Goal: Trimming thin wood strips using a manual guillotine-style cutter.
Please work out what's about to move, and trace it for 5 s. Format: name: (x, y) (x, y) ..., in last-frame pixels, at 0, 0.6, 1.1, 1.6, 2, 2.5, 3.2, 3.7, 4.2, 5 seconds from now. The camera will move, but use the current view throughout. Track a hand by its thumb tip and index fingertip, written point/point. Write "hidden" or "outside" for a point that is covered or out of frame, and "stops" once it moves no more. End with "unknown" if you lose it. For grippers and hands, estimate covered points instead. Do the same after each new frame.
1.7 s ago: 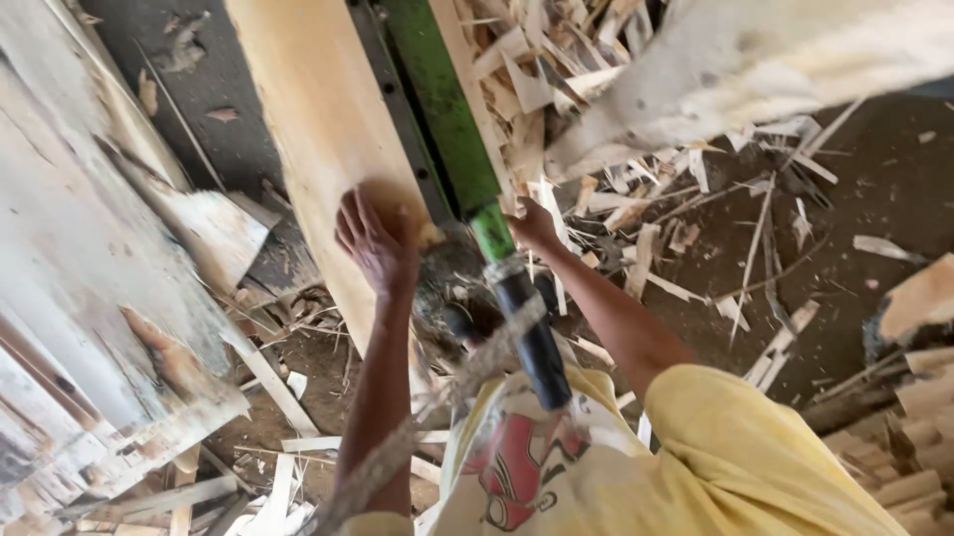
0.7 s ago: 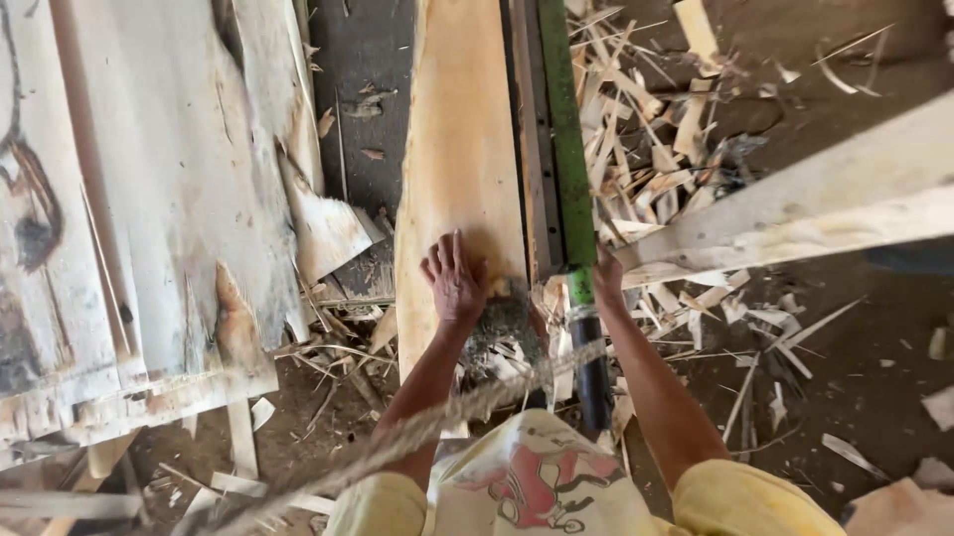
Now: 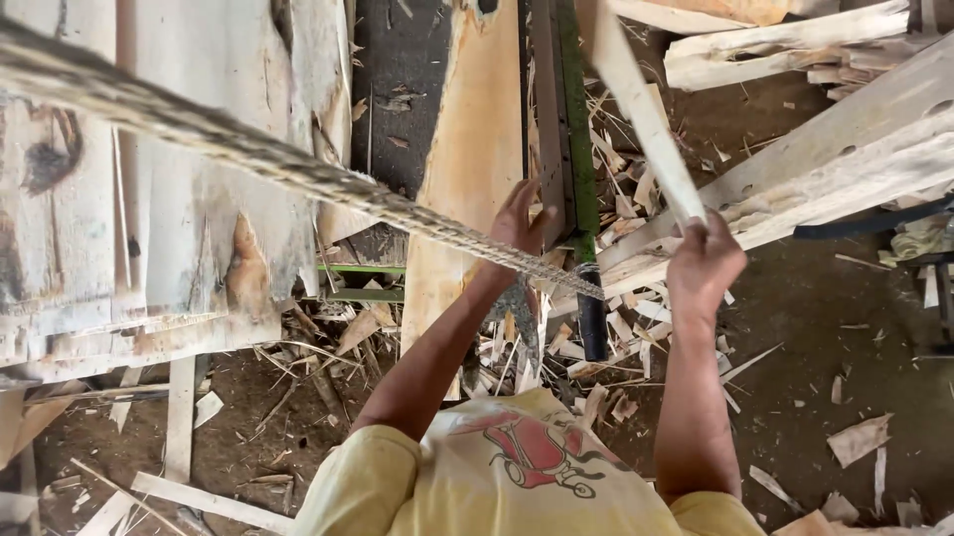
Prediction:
green guillotine blade lever with black handle: (575, 156) (575, 156) (575, 156) (582, 216) (586, 207) (578, 229) (578, 229) (578, 229) (578, 229) (578, 186)
wide tan veneer sheet: (470, 171) (470, 171) (470, 171) (469, 218) (483, 216) (476, 240) (476, 244) (476, 240) (476, 213) (486, 190)
narrow pointed veneer strip: (644, 112) (487, 129) (313, 149) stops
dark bark scrap: (517, 305) (517, 305) (517, 305) (517, 305) (517, 305) (517, 305) (518, 307) (603, 355) (595, 256) hidden
left hand: (550, 206)/(533, 173) (498, 110)/(472, 73) (334, 311)/(314, 286) (420, 323)/(411, 301) (436, 338)/(432, 309) (436, 320)/(422, 299) (442, 321)/(431, 303) (430, 320)/(423, 299) (416, 322)/(395, 289) (427, 318)/(415, 286)
right hand: (697, 222)/(695, 205) (523, 191)/(509, 152) (636, 311)/(625, 299) (579, 316)/(588, 267) (573, 321)/(589, 279) (516, 342)/(527, 325) (493, 339)/(502, 313) (598, 354)/(589, 364) (597, 284)/(596, 281) (555, 322)/(571, 281)

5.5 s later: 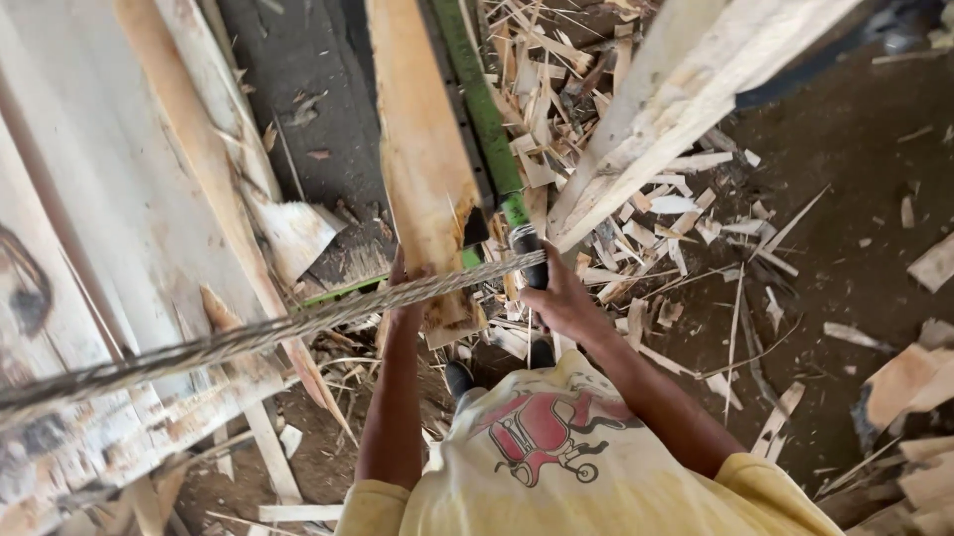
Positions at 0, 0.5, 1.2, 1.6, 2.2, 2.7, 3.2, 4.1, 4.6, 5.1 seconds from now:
green guillotine blade lever with black handle: (483, 127) (476, 123) (490, 137) (490, 138) (488, 123) (505, 134) (507, 149) (485, 100) stops
wide tan veneer sheet: (423, 149) (397, 160) (410, 166) (414, 165) (419, 140) (439, 160) (429, 162) (411, 147) (418, 140) (424, 148)
long tan veneer strip: hidden hidden hidden hidden hidden hidden hidden (492, 150) (488, 104) (511, 84)
left hand: (420, 273)/(398, 249) (408, 267)/(389, 238) (415, 272)/(395, 246) (415, 273)/(397, 243) (427, 268)/(407, 240) (438, 270)/(413, 246) (454, 251)/(415, 232) (458, 196)/(432, 174) (461, 199)/(431, 177) (468, 206)/(439, 188)
right hand: (521, 295)/(533, 241) (504, 306)/(517, 254) (512, 303)/(531, 254) (517, 298)/(536, 249) (533, 290)/(548, 256) (544, 288)/(553, 256) (542, 267)/(546, 241) (514, 209)/(531, 194) (522, 172)/(531, 181) (552, 124)/(540, 126)

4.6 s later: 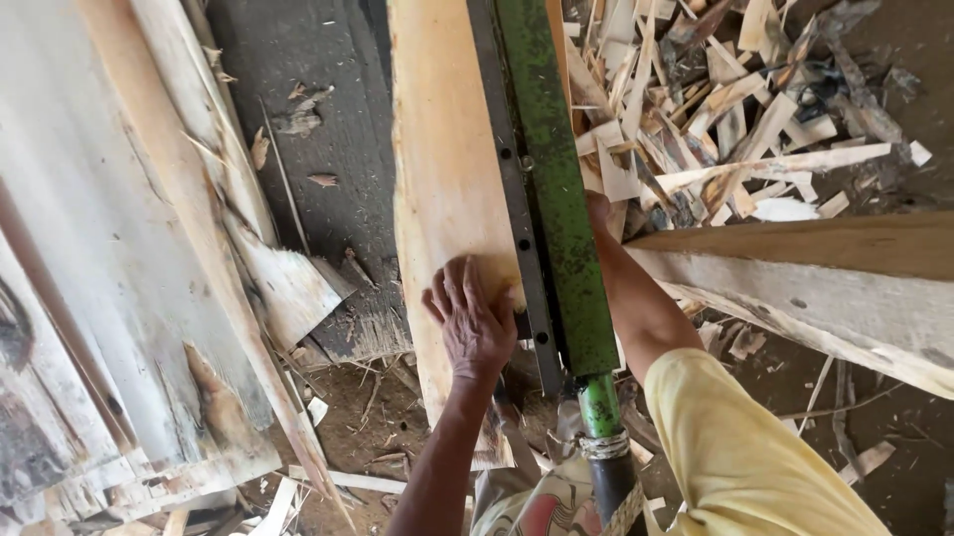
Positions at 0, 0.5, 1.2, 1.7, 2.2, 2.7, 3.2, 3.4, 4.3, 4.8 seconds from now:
green guillotine blade lever with black handle: (555, 216) (555, 216) (555, 216) (555, 216) (555, 216) (597, 378) (587, 365) (611, 380) (595, 337) (580, 272)
wide tan veneer sheet: (450, 186) (460, 202) (447, 210) (398, 276) (320, 345) (325, 356) (255, 412) (273, 391) (305, 266) (277, 282)
long tan veneer strip: (559, 60) (628, 140) hidden hidden outside stops
left hand: (508, 290)/(467, 255) (517, 295)/(476, 261) (453, 367)/(429, 342) (390, 434)/(370, 400) (368, 433)/(383, 414) (346, 421)/(361, 390) (257, 477)/(291, 426) (314, 394)/(338, 363) (306, 292)/(302, 276) (318, 283)/(315, 275)
right hand: (591, 176)/(599, 184) (673, 188)/(653, 189) outside outside (725, 400)/(706, 364) outside/(634, 470) outside/(617, 467) outside/(632, 456) (615, 506)/(640, 420) (592, 419)/(635, 365)

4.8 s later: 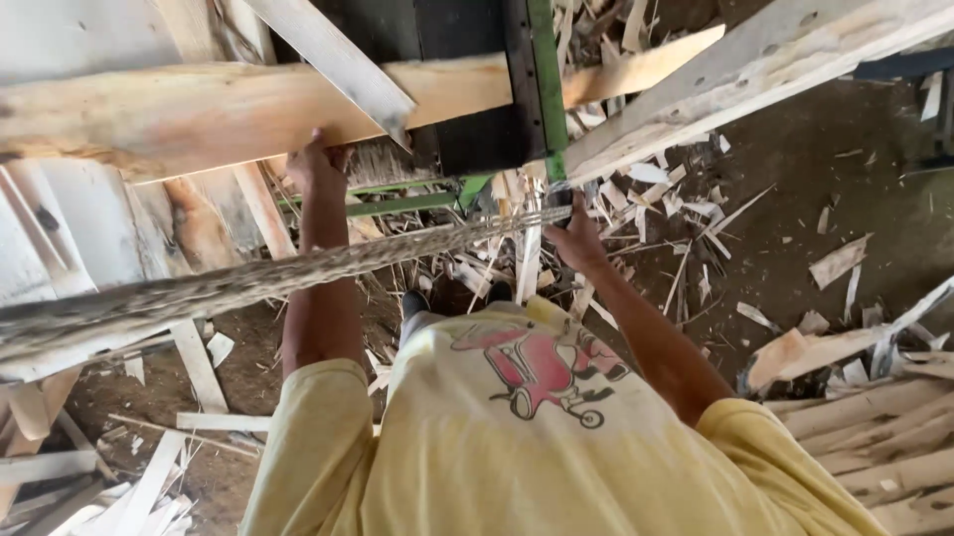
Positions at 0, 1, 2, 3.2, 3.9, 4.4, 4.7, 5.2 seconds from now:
green guillotine blade lever with black handle: (544, 89) (587, 52) (587, 52) (587, 52) (587, 52) (577, 57) (572, 64) (557, 93)
wide tan veneer sheet: (276, 112) (261, 191) (452, 89) (452, 89) (498, 97) (502, 103) (501, 99) (494, 96)
left hand: (315, 119)/(309, 117) (327, 223)/(313, 213) (437, 166)/(410, 128) (400, 105)/(397, 90) (470, 113)/(450, 62) (487, 123)/(473, 67) (483, 103)/(470, 50) (478, 91)/(470, 41)
right hand: (547, 222)/(577, 182) (482, 262)/(488, 215) (473, 225)/(473, 218) (552, 245)/(562, 254) (615, 222)/(618, 183) (579, 214)/(596, 169) (575, 222)/(599, 171) (564, 242)/(590, 193)

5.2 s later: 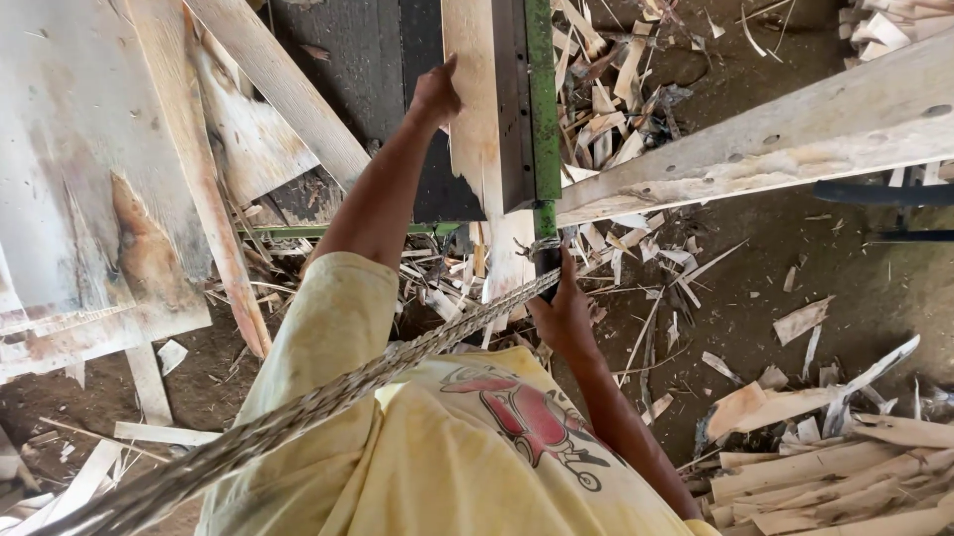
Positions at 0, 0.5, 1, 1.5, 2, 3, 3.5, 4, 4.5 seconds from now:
green guillotine blade lever with black handle: (538, 134) (537, 127) (543, 136) (543, 138) (533, 126) (543, 132) (531, 127) (547, 126) (576, 130)
wide tan veneer sheet: (477, 112) (470, 92) (476, 96) (471, 100) (469, 91) (485, 98) (454, 88) (386, 77) (328, 117)
left hand: (459, 106)/(453, 50) (450, 96)/(444, 41) (452, 88)/(449, 34) (449, 77)/(451, 31) (449, 81)/(448, 34) (451, 86)/(449, 36) (442, 102)/(440, 73) (391, 78)/(382, 67) (416, 113)/(404, 113)
right hand: (535, 297)/(567, 244) (539, 292)/(567, 242) (542, 282)/(569, 233) (545, 291)/(572, 238) (538, 289)/(567, 236) (540, 290)/(569, 244) (533, 285)/(558, 235) (548, 284)/(575, 229) (578, 296)/(596, 236)

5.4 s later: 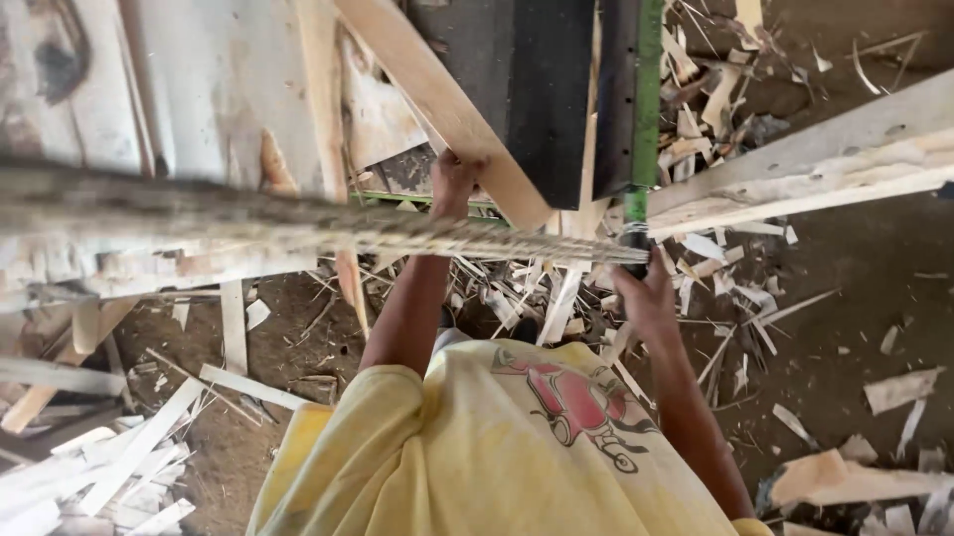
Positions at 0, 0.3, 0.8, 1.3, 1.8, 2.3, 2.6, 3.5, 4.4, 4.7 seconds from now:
green guillotine blade lever with black handle: (641, 119) (644, 115) (617, 93) (617, 93) (617, 93) (603, 118) (614, 140) (597, 152) (593, 138) (597, 144)
wide tan veneer sheet: (435, 97) (412, 131) (200, 110) (228, 94) stops
long tan veneer strip: hidden hidden (301, 70) (269, 42) (386, 112) (393, 177) (414, 104) (397, 95) (354, 64) (384, 87)
left hand: (482, 156)/(475, 148) (426, 185)/(413, 168) (249, 168)/(189, 152) (313, 186)/(303, 169) (377, 153)/(383, 154) (339, 174)/(341, 169) (340, 91)/(344, 92) (362, 91)/(361, 89) (433, 98)/(418, 92) (452, 111)/(436, 109)
right hand: (608, 266)/(622, 251) (621, 264)/(623, 250) (409, 206)/(433, 160) (386, 159)/(383, 153) (432, 299)/(431, 279) (580, 279)/(600, 209) (581, 269)/(604, 232) (575, 276)/(591, 254) (573, 263)/(588, 239) (575, 270)/(590, 243)

